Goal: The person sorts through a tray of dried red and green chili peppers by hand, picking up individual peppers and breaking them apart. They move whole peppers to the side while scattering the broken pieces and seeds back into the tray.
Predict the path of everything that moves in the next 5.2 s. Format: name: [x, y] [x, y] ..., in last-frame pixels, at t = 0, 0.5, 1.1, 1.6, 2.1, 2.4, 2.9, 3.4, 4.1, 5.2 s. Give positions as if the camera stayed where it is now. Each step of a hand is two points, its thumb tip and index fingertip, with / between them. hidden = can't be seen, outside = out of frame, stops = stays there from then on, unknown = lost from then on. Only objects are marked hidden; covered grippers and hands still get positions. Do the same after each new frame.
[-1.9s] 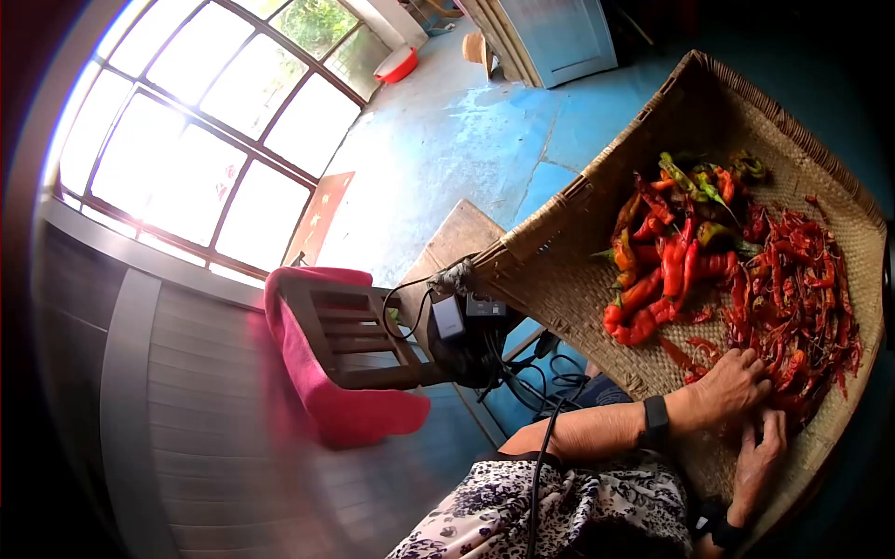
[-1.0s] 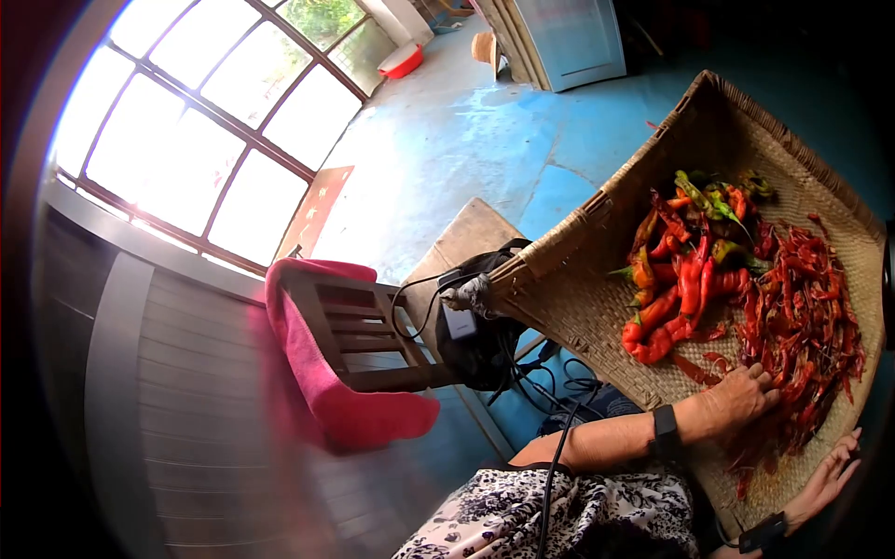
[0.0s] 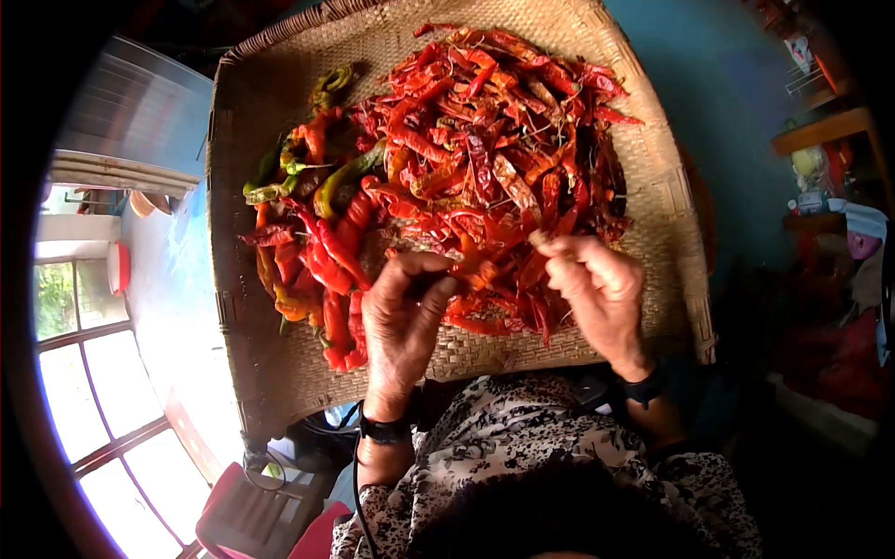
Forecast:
slender orange dried chili: hidden hidden hidden hidden [612, 188] [598, 187] [622, 189] [550, 164] stops
orange-red dried chili: [478, 260] [431, 270] hidden hidden hidden hidden hidden hidden hidden hidden
short orange-red chili piece: hidden hidden hidden hidden hidden [467, 227] [488, 231] [452, 252] [499, 307] hidden
left hand: [452, 282]/[445, 259] [402, 295]/[399, 270] [404, 297]/[391, 257] [432, 308]/[425, 280] [453, 254]/[451, 229] [476, 242]/[467, 211] [512, 252]/[504, 232] [474, 248]/[478, 232] [517, 309]/[515, 289] [483, 259]/[494, 239]
right hand: [553, 256]/[543, 248] [667, 207]/[682, 171] [465, 272]/[444, 256] [581, 197]/[564, 185] [593, 208]/[604, 212] [595, 210]/[597, 192] [632, 189]/[622, 193] [489, 298]/[487, 256] [634, 260]/[643, 248] [597, 245]/[579, 213]

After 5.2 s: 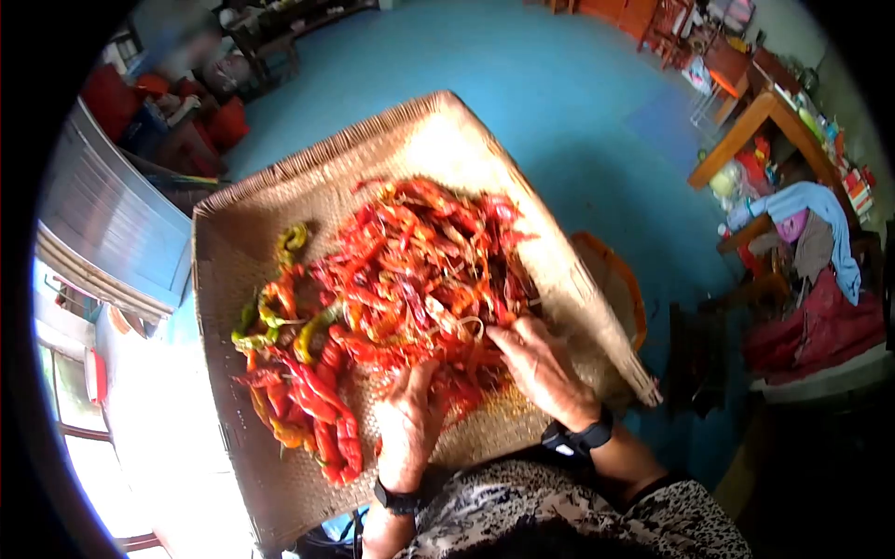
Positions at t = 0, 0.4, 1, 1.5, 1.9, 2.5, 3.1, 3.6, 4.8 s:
short orange-red chili piece: hidden hidden hidden [439, 404] [430, 407] [456, 407] [430, 425] [433, 428] [465, 419]
small red dried chili: hidden hidden hidden [482, 369] [609, 272] hidden hidden hidden hidden
curved red dried chili: hidden hidden hidden hidden hidden [465, 371] [609, 282] hidden hidden
pale mottled dried chili: hidden hidden hidden hidden hidden hidden [466, 348] [471, 351] [627, 288]
left hand: [429, 380]/[433, 365] [439, 378]/[433, 364] [453, 383]/[450, 372] [450, 392]/[444, 375] [436, 395]/[434, 377] [461, 402]/[456, 390] [443, 406]/[439, 400] [445, 410]/[443, 401] [481, 405]/[482, 395]
right hand: [518, 350]/[497, 329] [500, 353]/[507, 350] [591, 292]/[595, 271] [490, 367]/[494, 363] [611, 284]/[613, 268] [473, 377]/[478, 366] [615, 286]/[625, 266] [481, 368]/[484, 364] [639, 294]/[645, 279]

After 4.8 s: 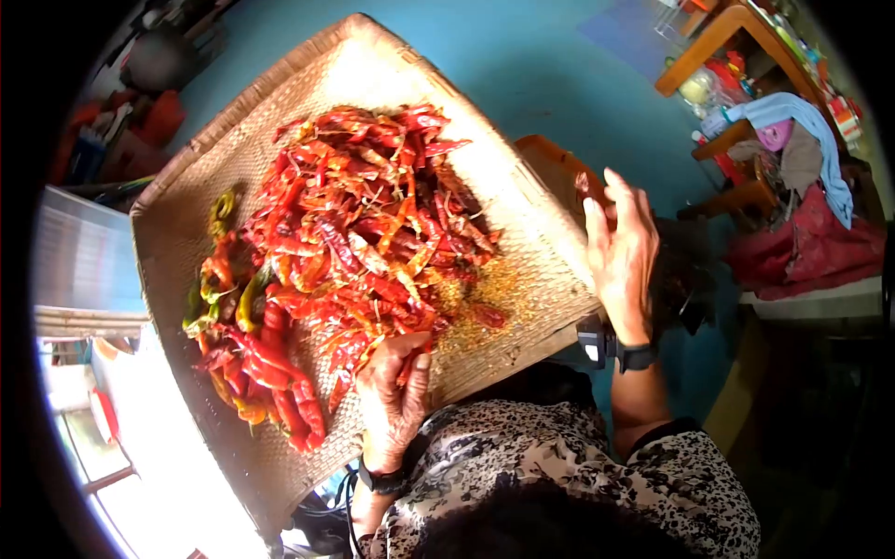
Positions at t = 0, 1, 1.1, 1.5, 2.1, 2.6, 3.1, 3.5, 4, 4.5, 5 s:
short orange-red chili piece: [407, 366] [408, 371] [416, 355] [437, 339] hidden hidden hidden hidden hidden hidden hidden
thin dark red dried chili: hidden hidden hidden hidden hidden hidden [368, 245] [528, 159] hidden hidden hidden
broad red dried chili: hidden hidden hidden hidden hidden hidden hidden hidden [380, 209] [560, 151] hidden
left hand: [423, 348]/[422, 336] [406, 348]/[406, 323] [421, 358]/[415, 316] [460, 367]/[435, 318] [442, 294]/[454, 278] [403, 182]/[393, 138] [343, 259]/[338, 249] [317, 277]/[318, 263] [340, 277]/[338, 272] [367, 269]/[360, 263] [410, 299]/[412, 295]
right hand: [599, 194]/[605, 175] [474, 299]/[469, 274] [408, 371]/[392, 355] [448, 326]/[453, 325] [486, 218]/[485, 198] [426, 138]/[403, 106] [391, 246]/[381, 245] [554, 174]/[555, 163] [389, 200]/[395, 191] [578, 158]/[585, 138] [425, 313]/[418, 283]

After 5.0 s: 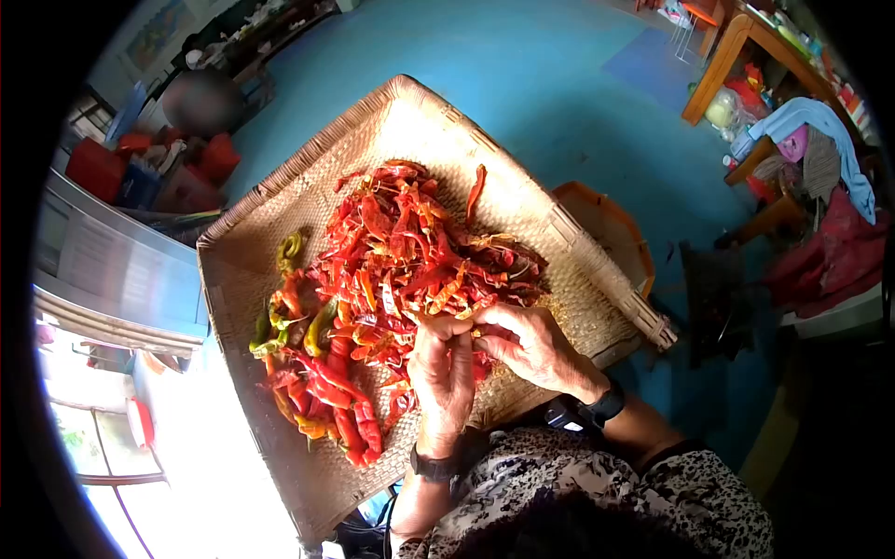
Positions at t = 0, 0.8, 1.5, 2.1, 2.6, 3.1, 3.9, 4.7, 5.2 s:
left hand: [465, 329]/[467, 324] [436, 295]/[437, 288] [453, 313]/[443, 281] [435, 311]/[429, 303] [430, 312]/[421, 300] [463, 323]/[458, 320] [391, 265]/[390, 257] [450, 310]/[437, 289] [433, 317]/[419, 282]
right hand: [478, 340]/[472, 315] [610, 240]/[617, 208] [583, 241]/[580, 226] [480, 299]/[466, 281] [515, 291]/[508, 271] [475, 339]/[466, 304] [492, 291]/[485, 266] [476, 299]/[467, 299] [599, 221]/[576, 218]

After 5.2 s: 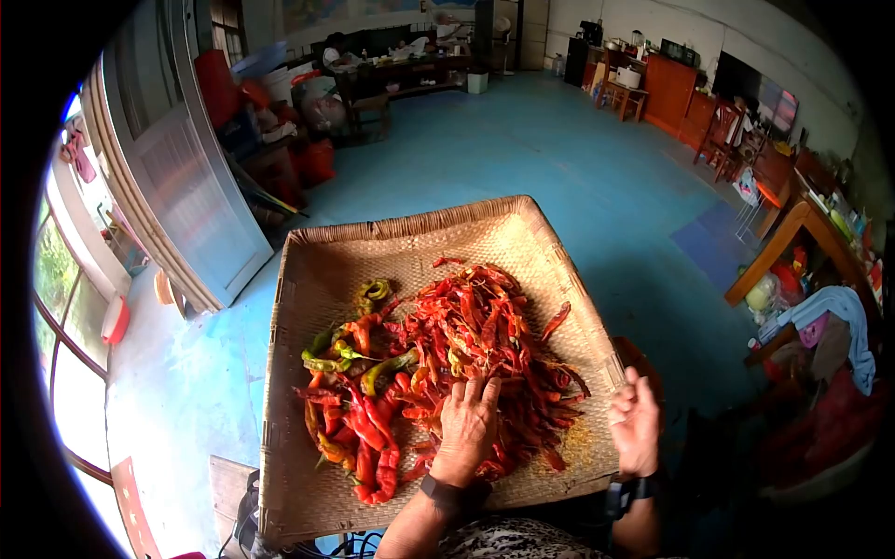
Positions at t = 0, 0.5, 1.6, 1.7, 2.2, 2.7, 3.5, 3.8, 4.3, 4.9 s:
long thin red dried chili: hidden hidden [571, 406] [601, 394] hidden hidden hidden hidden hidden hidden
left hand: [492, 407]/[495, 375] [508, 412]/[516, 392] [551, 418]/[556, 401] [550, 412]/[554, 392] [524, 403]/[535, 387] [506, 400]/[505, 385] [471, 431]/[465, 406] [453, 412]/[445, 385] [481, 413]/[476, 400] [495, 417]/[486, 409]
right hand: [644, 375]/[628, 368] [519, 412]/[515, 383] [581, 398]/[572, 406] [619, 385]/[610, 389] [576, 399]/[571, 388] [514, 420]/[517, 408] [533, 400]/[539, 380] [539, 396]/[541, 385] [613, 371]/[602, 355] [538, 384]/[541, 374]

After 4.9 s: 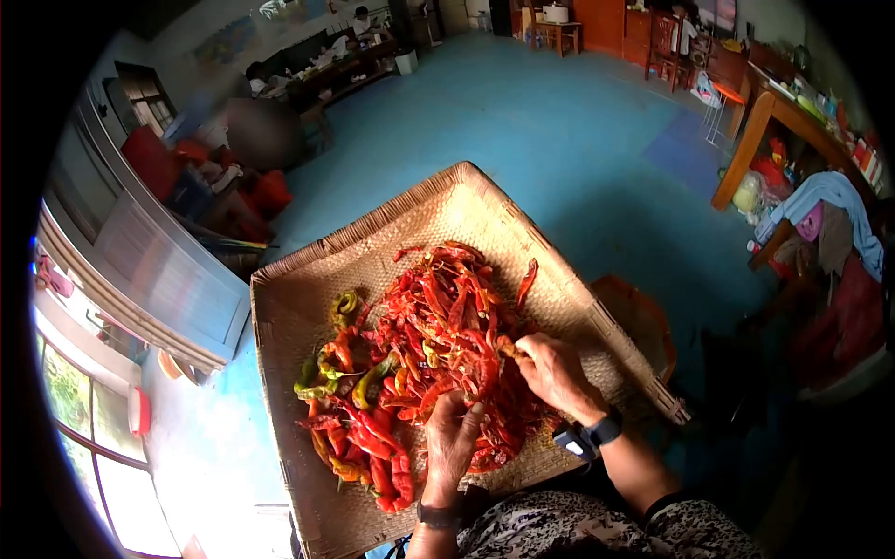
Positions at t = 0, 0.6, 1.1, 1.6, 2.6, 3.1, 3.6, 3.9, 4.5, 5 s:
long wrinkled red dried chili: [526, 282] [526, 282] [526, 282] [526, 282] [526, 282] [525, 278] [527, 328] [619, 295] hidden hidden
brownish orange dried chili: hidden [466, 411] [461, 401] [484, 395] hidden hidden hidden hidden hidden hidden
left hand: [480, 402]/[472, 395] [460, 406]/[447, 389] [457, 397]/[448, 385] [480, 405]/[476, 394] [513, 392]/[501, 355] [451, 393]/[448, 390] [435, 394]/[433, 387] [448, 393]/[445, 380] [487, 412]/[482, 398] [452, 445]/[445, 426]
right hand: [520, 355]/[520, 344] [498, 404]/[481, 381] [652, 307]/[639, 299] [496, 409]/[491, 391] [647, 304]/[624, 302] [531, 310]/[524, 298] [536, 323]/[539, 325] [624, 293]/[610, 295] [540, 364]/[537, 375] [537, 378]/[541, 357]

